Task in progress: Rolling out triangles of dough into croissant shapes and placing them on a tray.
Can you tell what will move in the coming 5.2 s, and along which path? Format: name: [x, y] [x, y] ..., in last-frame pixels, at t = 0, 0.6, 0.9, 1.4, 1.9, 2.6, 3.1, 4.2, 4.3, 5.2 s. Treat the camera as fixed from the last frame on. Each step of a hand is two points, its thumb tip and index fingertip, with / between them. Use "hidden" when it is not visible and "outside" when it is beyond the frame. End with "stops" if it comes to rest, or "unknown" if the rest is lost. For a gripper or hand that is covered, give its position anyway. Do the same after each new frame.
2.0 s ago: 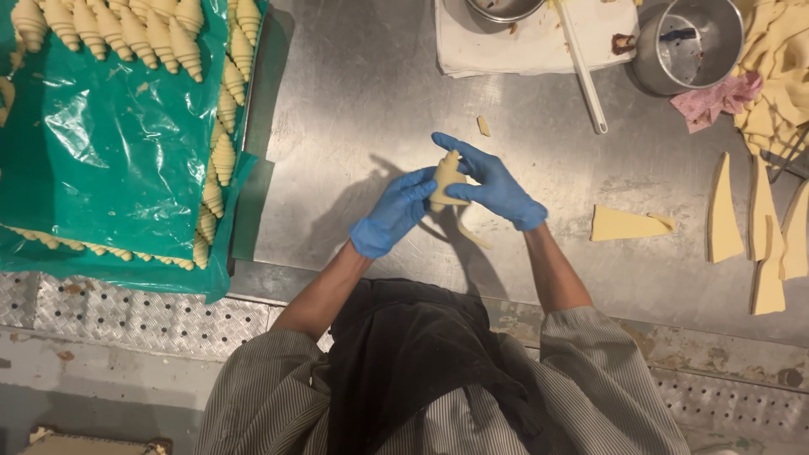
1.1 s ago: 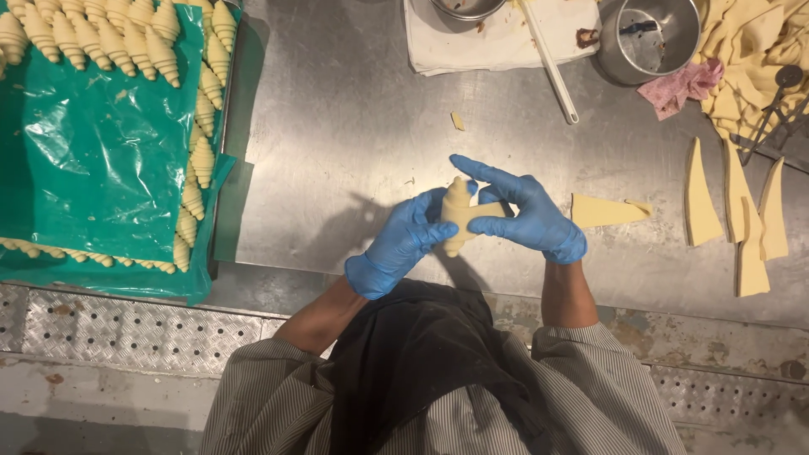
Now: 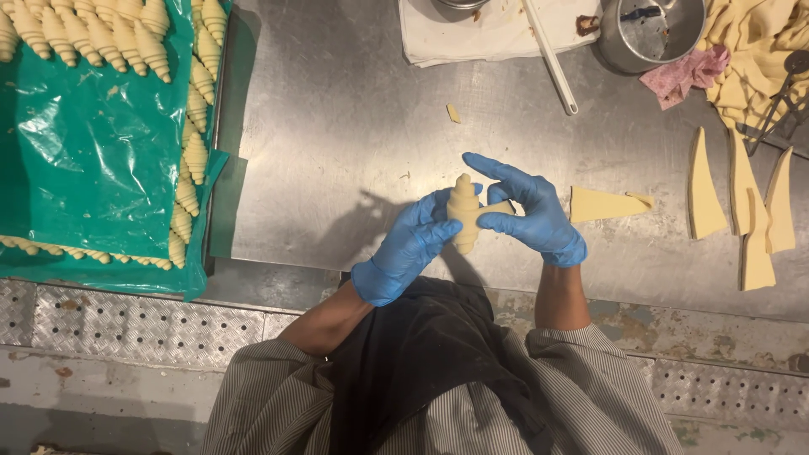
rolled dough croissant: [464, 214] [467, 217] [466, 219] [469, 222] [472, 217] [471, 215] [472, 213] [473, 216] [475, 214] [395, 176]
left hand: [458, 226]/[470, 194] [459, 226]/[471, 194] [462, 231]/[473, 199] [461, 233]/[475, 199] [462, 232]/[474, 199] [463, 224]/[477, 197] [460, 223]/[471, 194] [469, 230]/[474, 189] [468, 230]/[473, 188] [389, 184]/[393, 158]
right hand: [475, 229]/[471, 162] [480, 229]/[476, 164] [481, 231]/[476, 165] [482, 228]/[480, 166] [485, 226]/[487, 164] [484, 221]/[490, 161] [487, 220]/[496, 161] [488, 209]/[499, 159] [492, 205]/[504, 157] [404, 158]/[415, 113]

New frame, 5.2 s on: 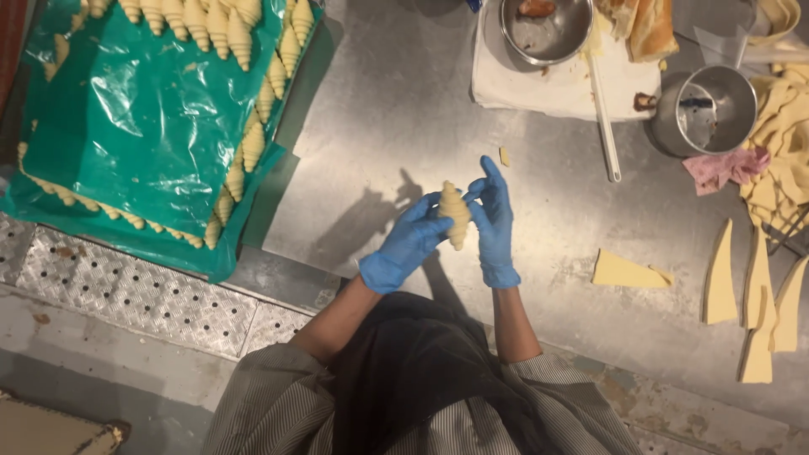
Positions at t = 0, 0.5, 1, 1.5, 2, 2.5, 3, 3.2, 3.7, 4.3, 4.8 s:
rolled dough croissant: [453, 214] [237, 2] [240, 14] [241, 9] [238, 7] hidden hidden hidden hidden hidden hidden
flat dough triangle: [626, 270] [626, 270] [626, 270] [626, 270] [626, 270] [626, 270] [626, 270] [626, 270] [640, 264] [590, 149] [404, 209]
left hand: [445, 220]/[451, 195] [272, 6]/outside [255, 11]/[248, 4] [271, 16]/[248, 0] [276, 19]/outside [281, 10]/outside [443, 222]/[462, 198] [464, 267]/[475, 236] [473, 261]/[473, 251] [441, 222]/[452, 203] [400, 228]/[399, 213]
right hand: [468, 200]/[485, 161] [473, 180]/[482, 163] [480, 180]/[489, 167] [483, 179]/[490, 167] [484, 182]/[491, 172] [488, 191]/[495, 180] [572, 285]/[599, 292] [601, 261]/[653, 274] [636, 258]/[629, 262] [628, 197]/[617, 202] [436, 214]/[426, 219]

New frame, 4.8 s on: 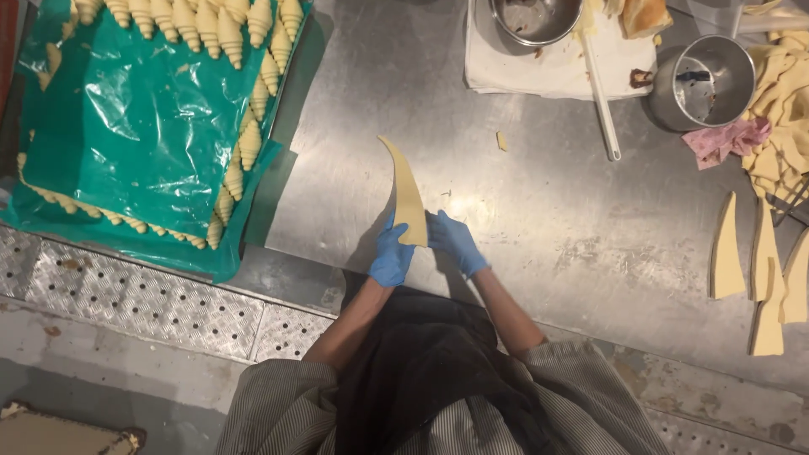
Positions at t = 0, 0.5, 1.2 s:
left hand: [404, 223]/[404, 207] [408, 229]/[413, 211] [436, 255]/[424, 213]
right hand: [441, 209]/[431, 213] [425, 139]/[412, 139] [424, 127]/[411, 131]

